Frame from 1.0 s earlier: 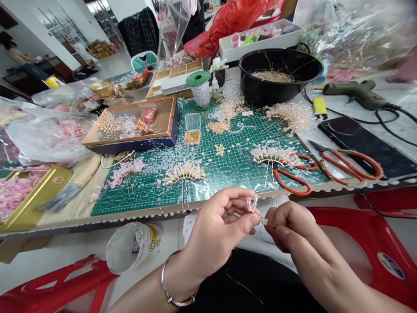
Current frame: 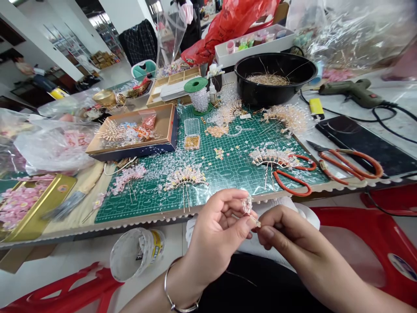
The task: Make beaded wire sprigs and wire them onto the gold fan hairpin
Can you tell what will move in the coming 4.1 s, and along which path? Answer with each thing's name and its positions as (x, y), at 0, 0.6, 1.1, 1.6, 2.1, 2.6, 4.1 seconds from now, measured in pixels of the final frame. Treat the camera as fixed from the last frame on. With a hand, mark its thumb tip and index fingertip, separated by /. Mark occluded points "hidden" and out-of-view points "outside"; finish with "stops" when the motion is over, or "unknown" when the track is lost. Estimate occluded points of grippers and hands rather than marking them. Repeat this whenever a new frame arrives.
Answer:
beaded wire sprig with small flowers: (250, 210) (254, 210) (258, 211) (268, 242) (272, 243) (266, 246) (256, 219)
left hand: (256, 221)/(247, 199) (260, 218)/(253, 198) (263, 220)/(256, 200) (275, 236)/(267, 222) (282, 250)/(274, 229) (278, 240)/(270, 232) (264, 225)/(254, 209)
right hand: (262, 224)/(264, 241) (257, 224)/(265, 238) (260, 225)/(268, 243) (278, 229)/(252, 223) (283, 185)/(272, 200) (271, 221)/(260, 219) unknown

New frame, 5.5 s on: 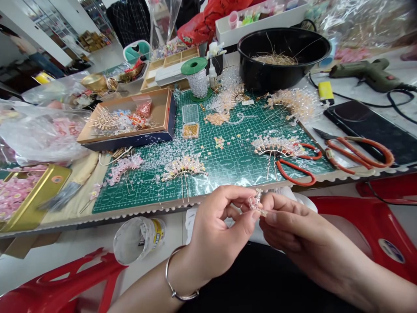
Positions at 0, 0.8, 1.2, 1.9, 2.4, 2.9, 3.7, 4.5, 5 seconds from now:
beaded wire sprig with small flowers: (255, 204) (257, 202) (252, 197) (247, 192) (245, 196) (246, 194) (257, 195) (261, 210) (260, 202)
left hand: (261, 211)/(256, 198) (260, 204)/(250, 185) (258, 200)/(250, 186) (249, 194)/(241, 190) (249, 195)/(241, 192) (248, 190)/(238, 189) (256, 206)/(254, 188) (258, 226)/(269, 212) (257, 225)/(259, 192)
right hand: (260, 209)/(268, 223) (263, 223)/(280, 227) (258, 214)/(264, 219) (263, 209)/(264, 215) (262, 207)/(269, 219) (262, 207)/(259, 212) (263, 202)/(271, 214) (267, 224)/(272, 238) (269, 224)/(267, 238)

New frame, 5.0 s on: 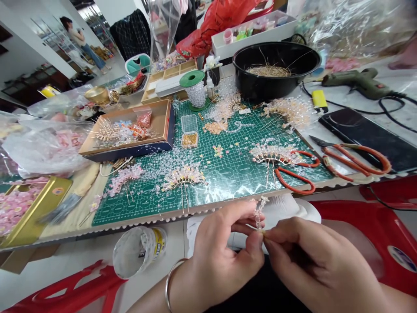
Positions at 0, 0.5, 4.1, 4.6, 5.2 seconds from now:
beaded wire sprig with small flowers: (259, 216) (257, 224) (272, 244) (272, 248) (259, 219)
left hand: (258, 238)/(257, 206) (260, 241)/(265, 215) (282, 271)/(269, 240) (286, 272)/(270, 245) (259, 218)/(253, 215)

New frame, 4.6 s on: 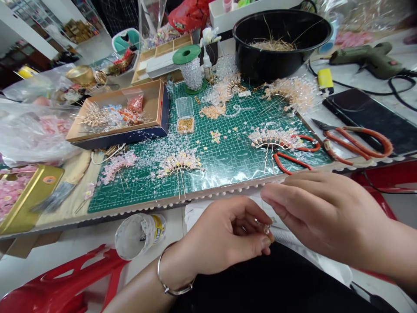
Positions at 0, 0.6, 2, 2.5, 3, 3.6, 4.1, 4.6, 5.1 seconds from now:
beaded wire sprig with small flowers: (268, 230) (257, 202) (265, 228) (264, 231) (271, 240) (267, 247) (246, 190) (264, 200) (273, 211)
left hand: (282, 252)/(266, 228) (257, 200)/(250, 198) (272, 216)/(265, 219) (273, 219)/(264, 220) (287, 237)/(262, 228) (280, 246)/(257, 234) (242, 190)/(239, 189) (262, 214)/(260, 212) (273, 217)/(266, 214)
right hand: (271, 197)/(266, 204) (287, 214)/(281, 218) (280, 216)/(247, 198) unknown

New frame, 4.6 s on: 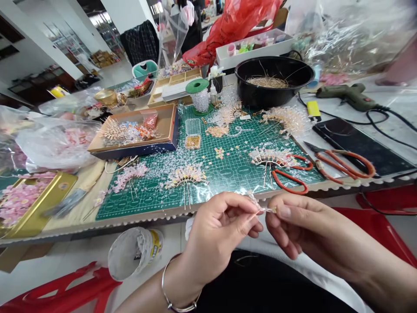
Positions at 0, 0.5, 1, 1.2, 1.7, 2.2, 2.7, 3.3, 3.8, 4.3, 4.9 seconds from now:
beaded wire sprig with small flowers: (261, 207) (268, 216) (263, 211) (264, 204) (269, 201) (269, 200) (266, 197) (265, 207) (262, 208) (263, 212) (258, 202)
left hand: (259, 217)/(258, 214) (268, 220)/(263, 218) (260, 215)/(251, 207) (249, 213)/(249, 220) (260, 210)/(262, 205) (269, 199)/(261, 203) (264, 196)/(261, 202) (265, 207)/(260, 215) (264, 209)/(262, 216) (269, 213)/(263, 222) (264, 197)/(258, 209)
right hand: (273, 208)/(274, 228) (268, 200)/(255, 204) (262, 207)/(264, 205) (260, 201)/(261, 196) (267, 206)/(265, 197) (276, 193)/(267, 181) (260, 200)/(261, 208) (271, 210)/(266, 215) (267, 209)/(266, 215) (268, 214)/(269, 211) (270, 211)/(259, 206)

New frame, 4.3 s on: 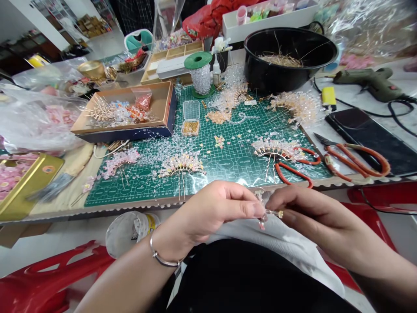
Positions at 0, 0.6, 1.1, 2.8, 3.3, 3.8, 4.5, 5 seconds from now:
beaded wire sprig with small flowers: (266, 211) (261, 199) (274, 219) (252, 201) (271, 224) (274, 220) (271, 200) (269, 203)
left hand: (275, 215)/(267, 224) (269, 195)/(260, 207) (285, 222)/(271, 231) (250, 202)/(245, 215) (276, 227)/(265, 235) (285, 223)/(273, 229) (252, 205)/(251, 211) (261, 218)/(253, 228)
right hand: (272, 213)/(271, 209) (273, 209)/(261, 204) (273, 209)/(267, 214) (295, 223)/(268, 214) unknown

